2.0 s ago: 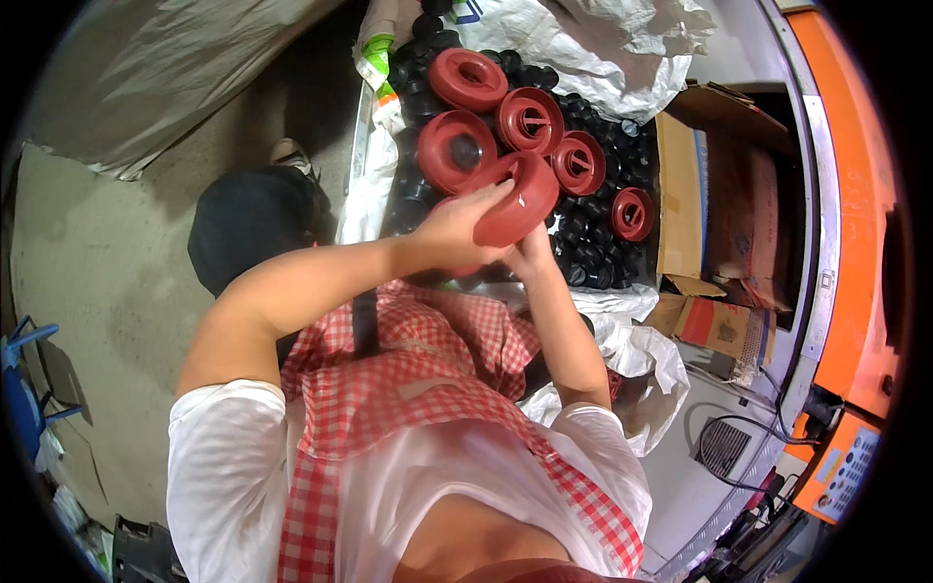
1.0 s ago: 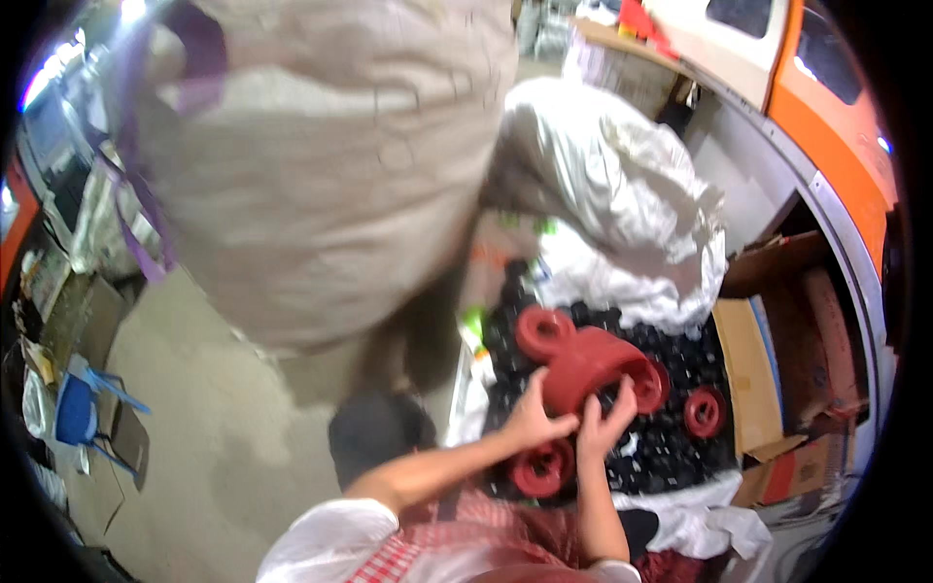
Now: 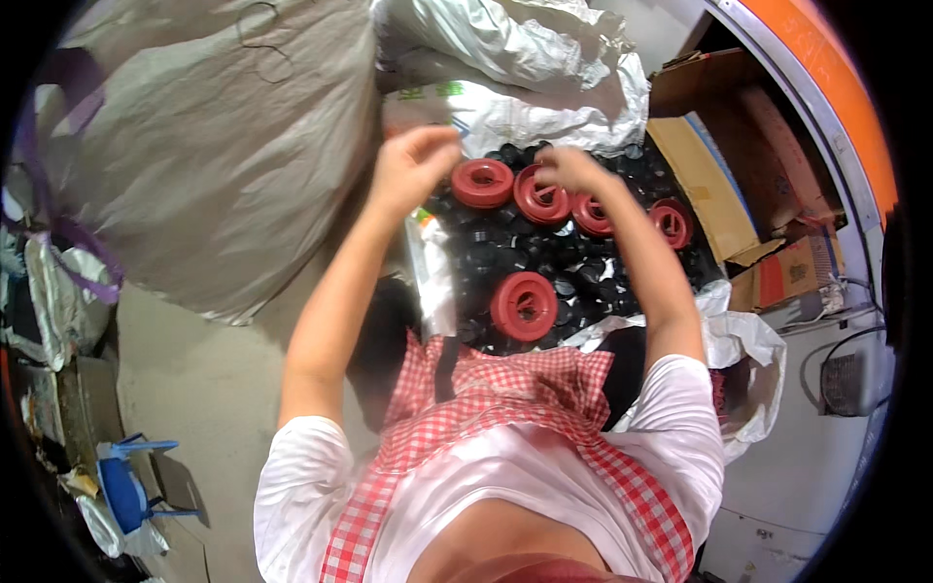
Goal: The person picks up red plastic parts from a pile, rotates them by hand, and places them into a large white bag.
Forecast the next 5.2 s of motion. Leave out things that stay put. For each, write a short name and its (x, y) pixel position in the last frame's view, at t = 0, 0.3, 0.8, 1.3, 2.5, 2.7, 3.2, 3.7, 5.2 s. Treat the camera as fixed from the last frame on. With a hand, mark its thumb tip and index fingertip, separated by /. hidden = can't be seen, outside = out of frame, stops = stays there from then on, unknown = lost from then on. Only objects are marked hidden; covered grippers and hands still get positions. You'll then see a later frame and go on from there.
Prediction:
red plastic round part: (481, 182) (481, 182) (489, 171) (547, 209) (480, 203) (484, 179) stops
red plastic round part: (542, 194) (542, 194) (542, 194) (542, 194) (542, 194) (542, 194) (546, 199) (562, 237) (449, 200)
red plastic round part: (595, 210) (595, 210) (595, 210) (595, 210) (595, 210) (595, 210) (595, 210) (595, 210) (579, 232)
left hand: (456, 150)/(457, 137) (541, 234)/(539, 217) (484, 165)/(466, 144) (513, 189)/(518, 182) (510, 218)/(499, 180) (516, 241)/(513, 192) (528, 226)/(516, 184) (543, 215)/(547, 209) (543, 210)/(538, 208)
right hand: (539, 179)/(537, 160) (519, 226)/(514, 201) (498, 217)/(487, 196) (612, 214)/(561, 189) (712, 376)/(720, 373) (613, 271)/(615, 250) (541, 222)/(547, 193) (632, 249)/(600, 227) (627, 231)/(591, 212)

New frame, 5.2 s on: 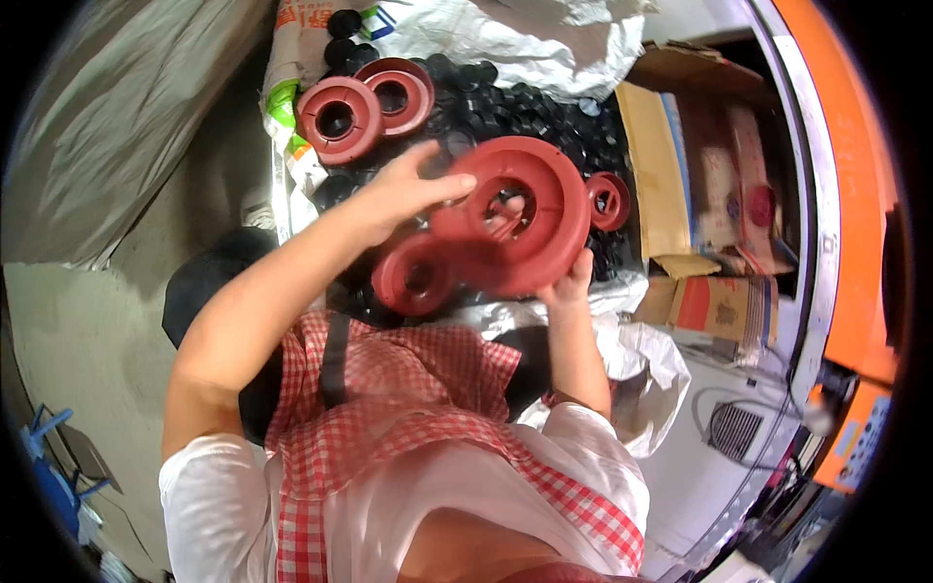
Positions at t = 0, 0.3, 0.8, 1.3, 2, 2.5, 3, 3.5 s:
red plastic round part: (510, 214) (481, 247) (469, 325) (403, 154) (389, 147) stops
red plastic round part: (605, 201) (605, 201) (605, 201) (605, 201) (605, 202) (534, 235) (473, 286) (400, 169)
left hand: (468, 178)/(459, 163) (466, 203)/(472, 184) (473, 298)/(492, 261) (411, 148)/(386, 106) (409, 215)/(413, 178) (465, 203)/(456, 177) (456, 235)/(463, 208) (414, 158)/(400, 128)
right hand: (584, 251)/(534, 191) (564, 328)/(526, 240) (497, 348)/(500, 315) (602, 401)/(611, 394) (580, 195)/(616, 191) (572, 281)/(546, 216) (555, 324)/(538, 295) (600, 358)/(614, 349)

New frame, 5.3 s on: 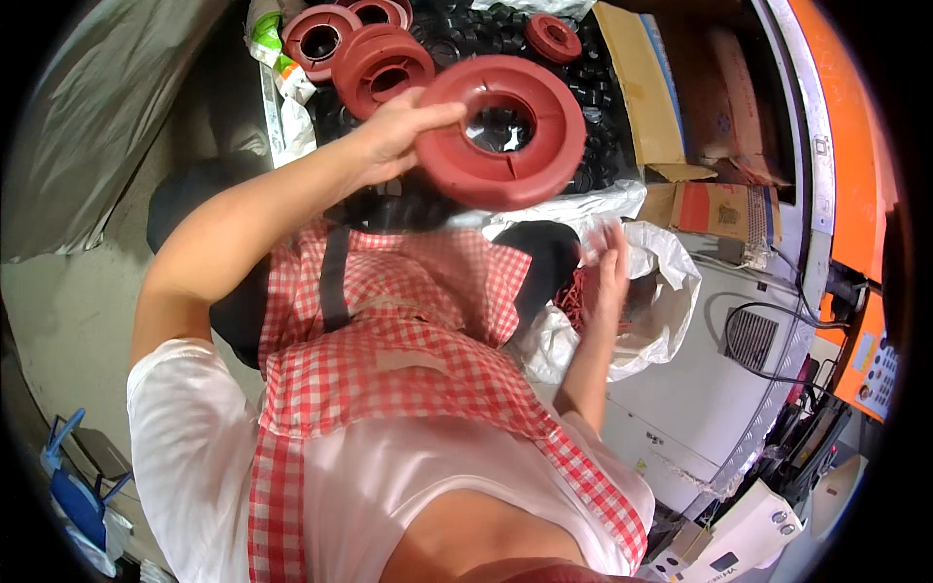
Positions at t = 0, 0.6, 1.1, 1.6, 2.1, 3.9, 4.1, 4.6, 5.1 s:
red plastic round part: (500, 133) (430, 32) (414, 30) (410, 129) (426, 166) (431, 145) (431, 144) (408, 155) (356, 174)
black plastic cap: hidden hidden hidden (474, 161) (459, 195) (459, 165) (460, 166) (429, 158) hidden
left hand: (465, 108)/(464, 96) (451, 71)/(415, 5) (444, 47)/outside (440, 139)/(429, 102) (454, 154)/(461, 143) (450, 169)/(424, 96) (449, 167)/(423, 100) (425, 165)/(402, 119) (385, 109)/(406, 73)
right hand: (607, 253)/(611, 230) (412, 149)/(416, 136) (379, 206)/(374, 180) (463, 157)/(471, 163) (448, 193)/(445, 160) (458, 155)/(449, 139) (462, 157)/(436, 157) (460, 153)/(463, 167) (424, 65)/(442, 42)

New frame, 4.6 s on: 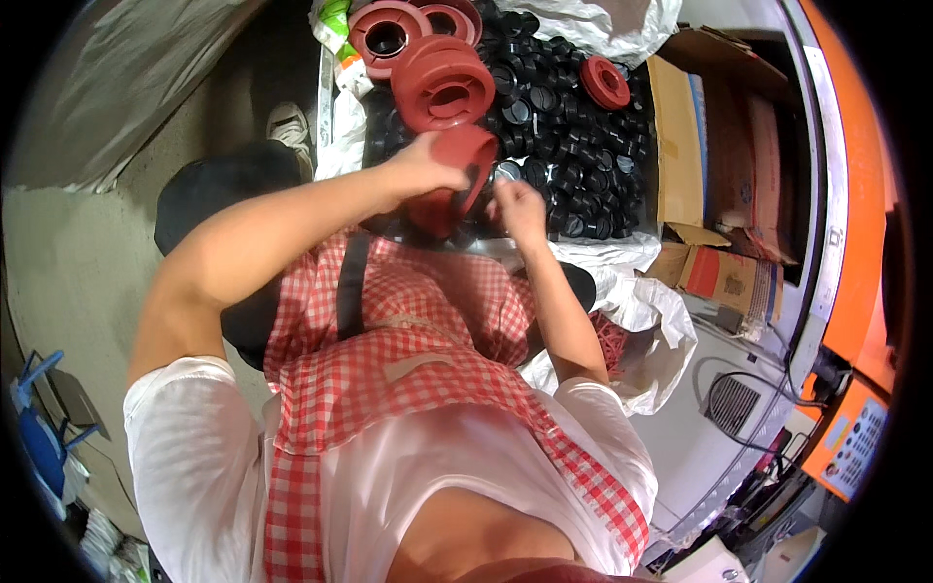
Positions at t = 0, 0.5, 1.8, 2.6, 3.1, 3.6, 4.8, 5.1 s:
red plastic round part: (434, 66) (434, 66) (434, 66) (434, 66) (434, 66) (437, 80) (488, 57) (497, 87)
red plastic round part: (445, 92) (451, 82) (462, 153) (469, 147) (463, 145) (409, 172) (411, 188) (411, 188)
red plastic round part: (453, 179) (399, 189) (399, 189) (399, 189) (399, 189) hidden hidden hidden
black plastic cap: hidden hidden (503, 170) hidden hidden (425, 175) (422, 187) (422, 187)
left hand: (467, 192)/(448, 138) (437, 126)/(464, 94) (503, 152)/(505, 135) (496, 170)/(495, 142) (491, 167)/(487, 139) (413, 160)/(401, 139) (506, 106)/(474, 36) (512, 132)/(492, 84)
right hand: (495, 182)/(495, 195) (479, 87)/(499, 66) (490, 173)/(511, 131) (498, 170)/(492, 154) (497, 159)/(488, 160) (449, 74)/(477, 37) (463, 224)/(470, 194) (518, 177)/(520, 172)

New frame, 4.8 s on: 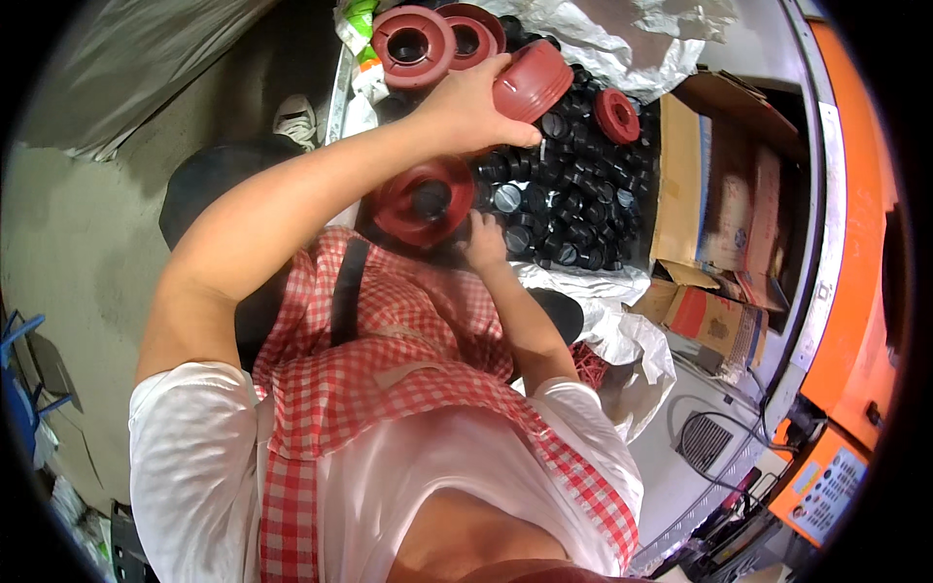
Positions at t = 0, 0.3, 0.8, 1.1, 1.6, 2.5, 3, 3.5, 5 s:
red plastic round part: (411, 47) (411, 47) (411, 47) (411, 47) (411, 47) (413, 45) (423, 38) (552, 74) (514, 165)
red plastic round part: (522, 87) (525, 120) (512, 171) (508, 174) (516, 164) (428, 208) stops
black plastic cap: hidden hidden (542, 201) (539, 201) (531, 197) (435, 213) stops
black plastic cap: hidden hidden hidden hidden hidden hidden hidden (527, 229) (542, 199)
left hand: (532, 141)/(510, 62) (533, 166)/(519, 113) (536, 185)/(531, 160) (532, 201)/(537, 168) (529, 204)/(528, 130) (421, 171)/(429, 154) (427, 108)/(428, 87) (545, 127)/(521, 51) (530, 190)/(537, 149)
right hand: (462, 242)/(473, 214) (525, 206)/(528, 201) (515, 196)/(541, 156) (509, 198)/(538, 157) (523, 185)/(544, 160) (418, 79)/(436, 73) (445, 47)/(453, 47) (511, 224)/(518, 223) (499, 193)/(530, 149)

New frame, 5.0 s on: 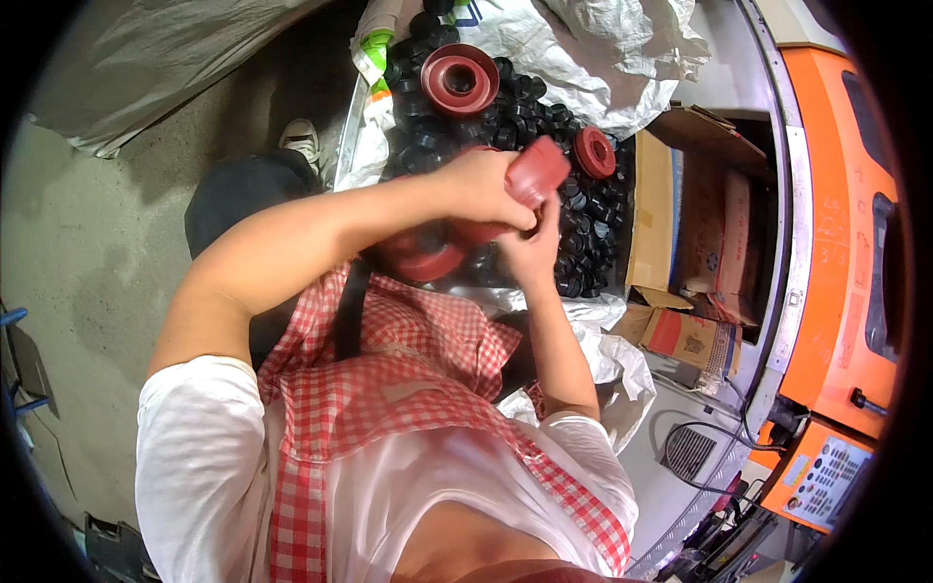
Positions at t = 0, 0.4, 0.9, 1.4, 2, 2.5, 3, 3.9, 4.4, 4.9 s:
red plastic round part: (516, 188) (515, 193) (485, 215) (520, 198) (492, 206) (513, 197) (514, 191) (508, 166) (439, 230) (442, 230)
black plastic cap: (532, 222) (536, 219) (509, 226) (510, 228) (513, 229) hidden hidden hidden (445, 235) (450, 238)
left hand: (524, 213)/(528, 178) (528, 221)/(535, 192) (520, 211)/(517, 205) (523, 232)/(526, 195) (518, 220)/(520, 204) (519, 237)/(513, 181) (522, 230)/(518, 182) (516, 201)/(516, 160) (446, 203)/(441, 189) (460, 121)/(428, 102)
right hand: (493, 217)/(522, 178) (506, 217)/(531, 181) (497, 239)/(511, 215) (512, 214)/(517, 191) (493, 235)/(506, 205) (519, 206)/(525, 183) (514, 213)/(513, 192) (523, 187)/(504, 172) (474, 131)/(480, 114) (468, 104)/(465, 90)

